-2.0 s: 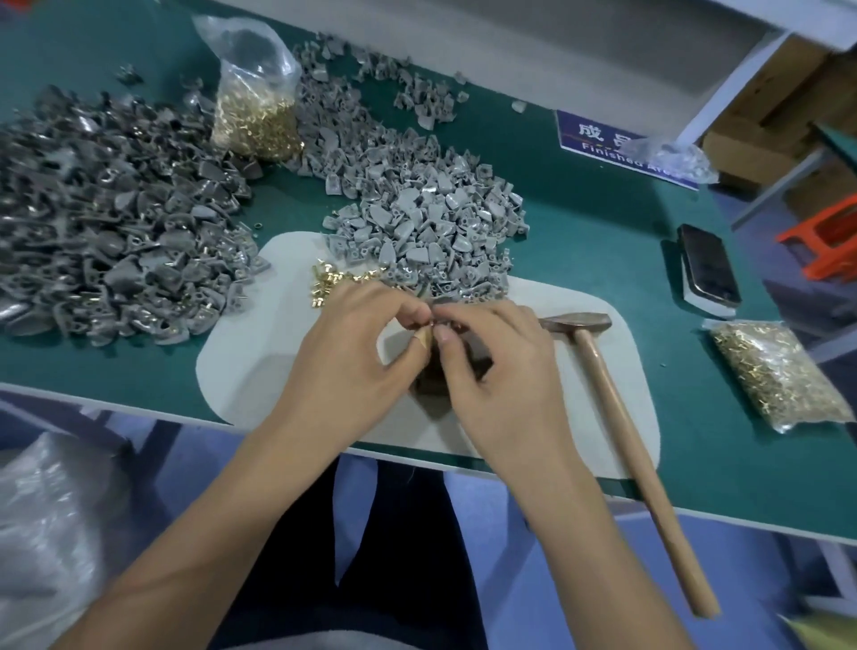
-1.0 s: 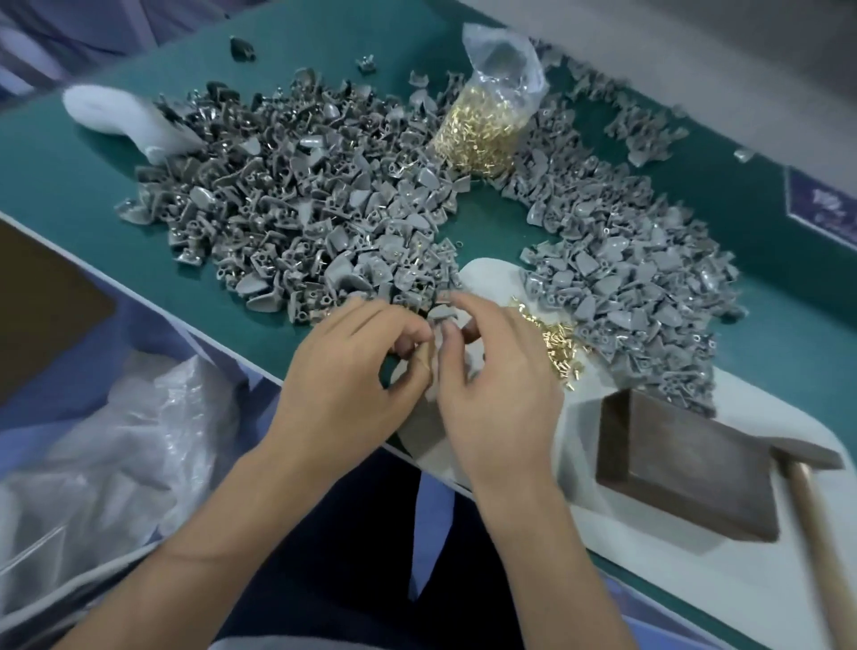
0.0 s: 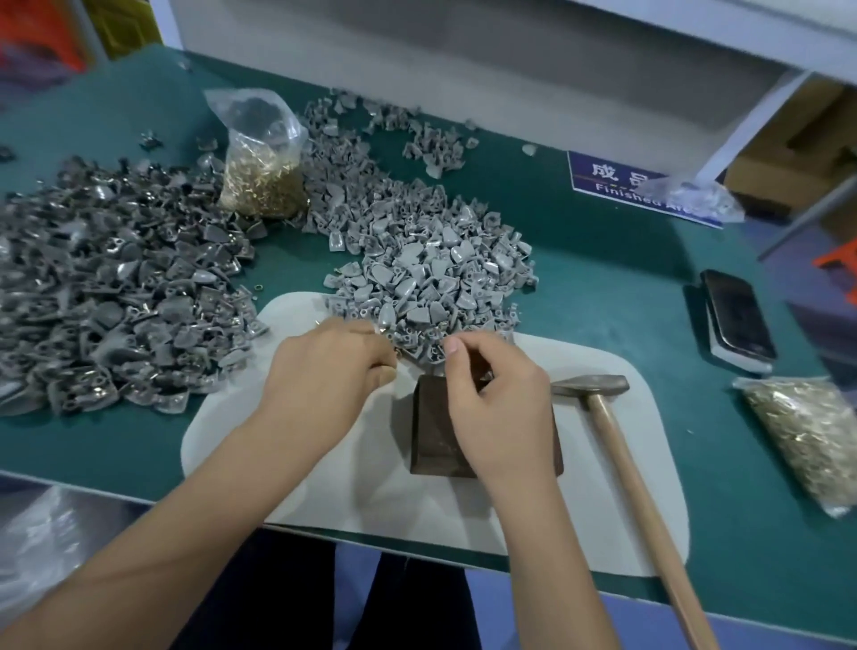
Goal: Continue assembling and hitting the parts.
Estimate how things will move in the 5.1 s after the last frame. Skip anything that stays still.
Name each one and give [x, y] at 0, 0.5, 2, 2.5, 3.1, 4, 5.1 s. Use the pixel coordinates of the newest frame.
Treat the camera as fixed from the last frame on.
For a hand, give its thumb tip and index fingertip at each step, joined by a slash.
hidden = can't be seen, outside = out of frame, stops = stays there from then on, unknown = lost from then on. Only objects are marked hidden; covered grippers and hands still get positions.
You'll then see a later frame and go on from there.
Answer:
wooden-handled hammer: [643, 503] [643, 503] [643, 503] [643, 503] [643, 503] [643, 503] [656, 519]
left hand: [396, 357]/[389, 357] [430, 344]/[441, 351] [455, 361]/[465, 343] [468, 366]/[477, 351] [465, 406]/[465, 397] [459, 401]/[455, 394] [458, 403]/[454, 401]
right hand: [460, 343]/[445, 347] [446, 359]/[440, 340] [494, 335]/[489, 334] [536, 381]/[532, 382] [501, 399]/[493, 391] [480, 399]/[471, 399] [620, 432]/[648, 436]

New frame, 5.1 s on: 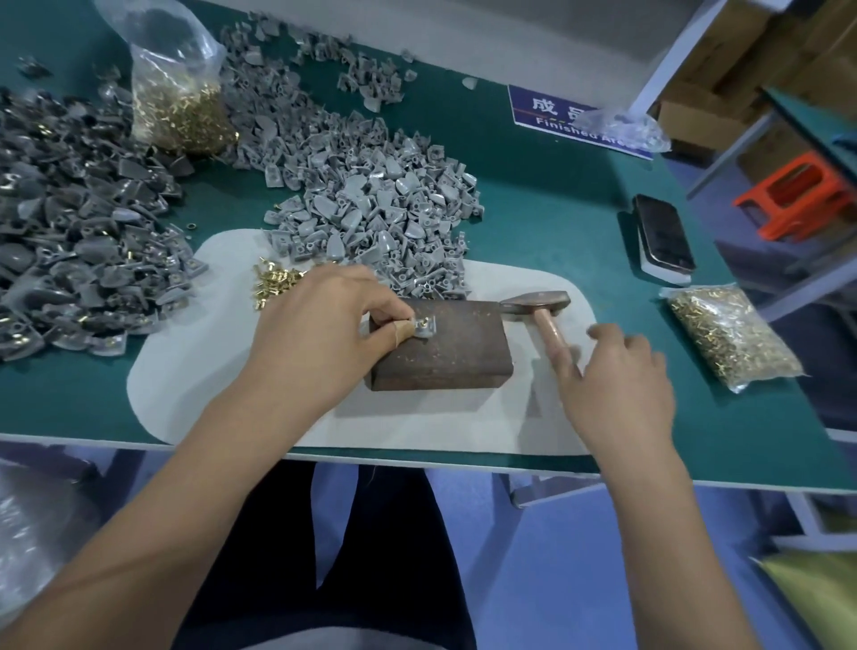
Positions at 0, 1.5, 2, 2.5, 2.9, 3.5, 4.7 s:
wooden-handled hammer: [596, 409] [560, 419] [539, 405] [550, 406] [569, 402] [558, 405] [554, 413]
right hand: [563, 339]/[589, 341] [495, 345]/[483, 342] [498, 350]/[478, 325] [505, 339]/[487, 295] [519, 334]/[503, 287] [496, 344]/[482, 296] [495, 340]/[481, 300]

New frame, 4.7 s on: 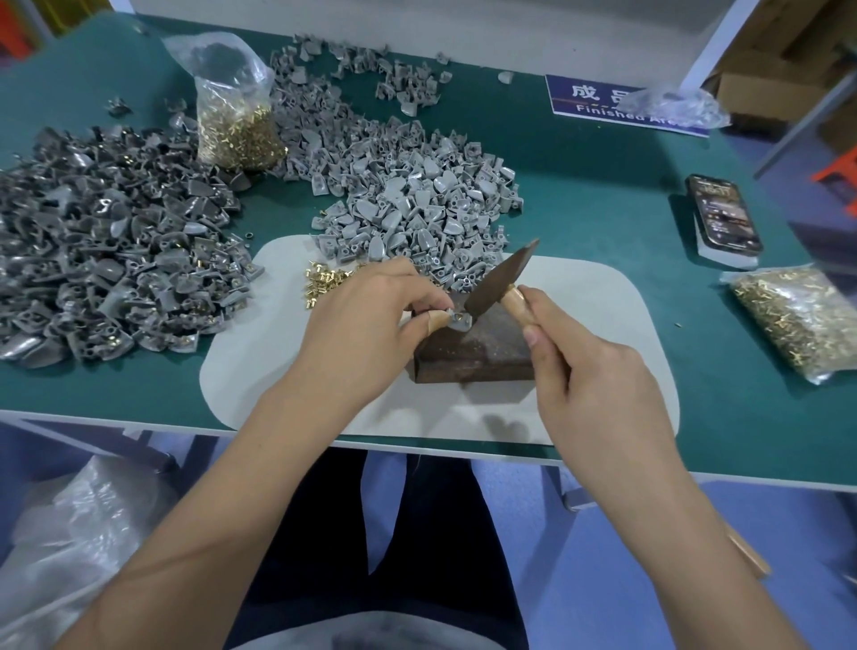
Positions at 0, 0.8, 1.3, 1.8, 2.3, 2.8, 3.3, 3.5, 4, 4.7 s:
wooden-handled hammer: [596, 395] [606, 392] [594, 392] [589, 391] [596, 398] [604, 395] [600, 397] [583, 409] [656, 416] [641, 412]
small grey metal part: [459, 322] [457, 323] [456, 323] [453, 329] [451, 326] [454, 325] [451, 328] [449, 328] [458, 325] [275, 336]
left hand: [447, 312]/[448, 310] [439, 315]/[443, 314] [437, 315]/[442, 312] [437, 317]/[440, 313] [438, 314]/[440, 313] [438, 315]/[440, 312] [436, 316]/[439, 312] [437, 315]/[438, 313] [439, 318]/[442, 317] [261, 345]/[267, 330]
right hand: [536, 329]/[520, 289] [545, 330]/[528, 285] [542, 334]/[524, 287] [532, 334]/[514, 287] [544, 348]/[529, 296] [553, 336]/[538, 288] [528, 341]/[505, 294] [526, 357]/[505, 303] [626, 343]/[617, 346] [290, 334]/[281, 328]

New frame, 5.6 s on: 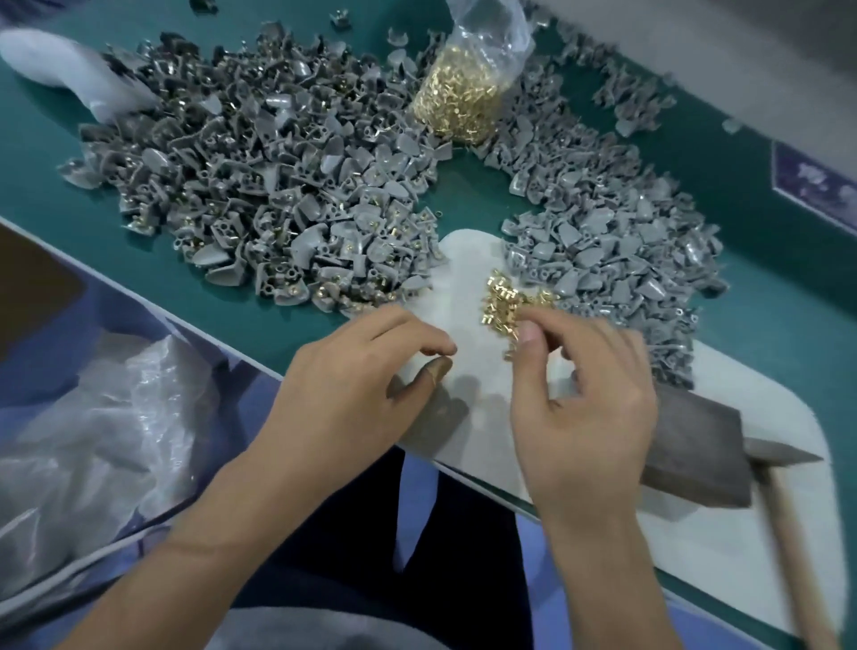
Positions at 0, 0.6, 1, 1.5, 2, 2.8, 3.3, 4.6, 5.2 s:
small grey metal part: hidden hidden hidden hidden hidden [627, 334] [657, 337] [675, 440] [661, 438]
left hand: [437, 357]/[448, 348] [539, 353]/[528, 353] [569, 346]/[577, 344] [718, 357]/[713, 353] [652, 347]/[613, 332] [631, 338]/[632, 321] [640, 331]/[666, 328] [656, 443]/[671, 423] [656, 440]/[659, 424]
right hand: [536, 327]/[525, 313] [669, 369]/[658, 362] [683, 373]/[669, 360] [722, 390]/[737, 380] [720, 390]/[723, 393] [708, 389]/[710, 397] [720, 386]/[721, 390] [712, 418]/[711, 417] [680, 437]/[667, 440]

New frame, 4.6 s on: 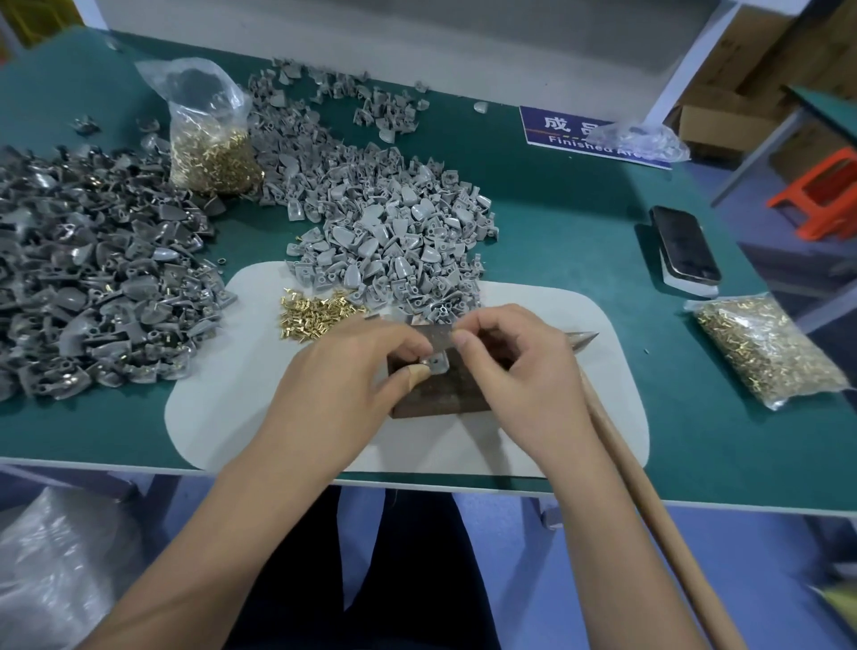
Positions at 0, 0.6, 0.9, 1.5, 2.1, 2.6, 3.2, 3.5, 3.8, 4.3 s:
wooden-handled hammer: [627, 462] [627, 462] [627, 462] [627, 462] [620, 450] [623, 434] [582, 424] [569, 424] [561, 427] [588, 417]
right hand: [461, 334]/[457, 333] [439, 359]/[436, 366] [411, 370]/[421, 356] [448, 367]/[442, 375] [575, 372]/[600, 367] [544, 360]/[547, 337] [503, 363]/[490, 334] [494, 370]/[496, 316] [489, 372]/[478, 335] [517, 352]/[517, 312]

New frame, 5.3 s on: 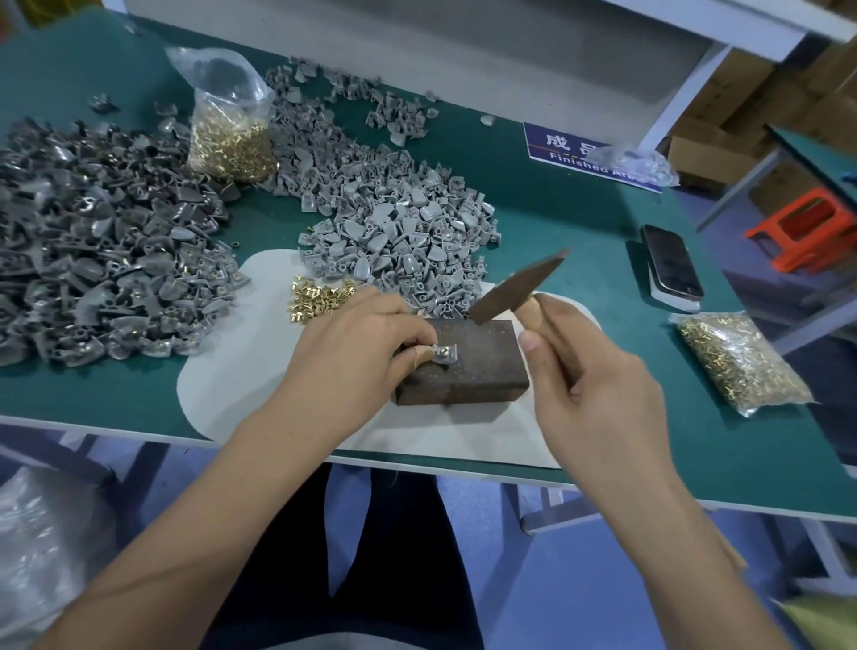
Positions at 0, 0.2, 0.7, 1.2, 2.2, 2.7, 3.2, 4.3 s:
wooden-handled hammer: [600, 399] [593, 405] [569, 418] [586, 416] [593, 402] [563, 421] [633, 437] [529, 383]
left hand: [431, 349]/[433, 344] [432, 350]/[432, 344] [429, 354]/[428, 348] [430, 350]/[430, 346] [430, 345]/[431, 344] [429, 348]/[429, 346] [432, 347]/[434, 344] [210, 344]/[217, 334]
right hand: [529, 343]/[527, 308] [513, 352]/[510, 315] [486, 367]/[485, 325] [520, 336]/[506, 306] [542, 327]/[537, 288] [489, 357]/[482, 325] [589, 390]/[579, 342] [234, 313]/[234, 310]

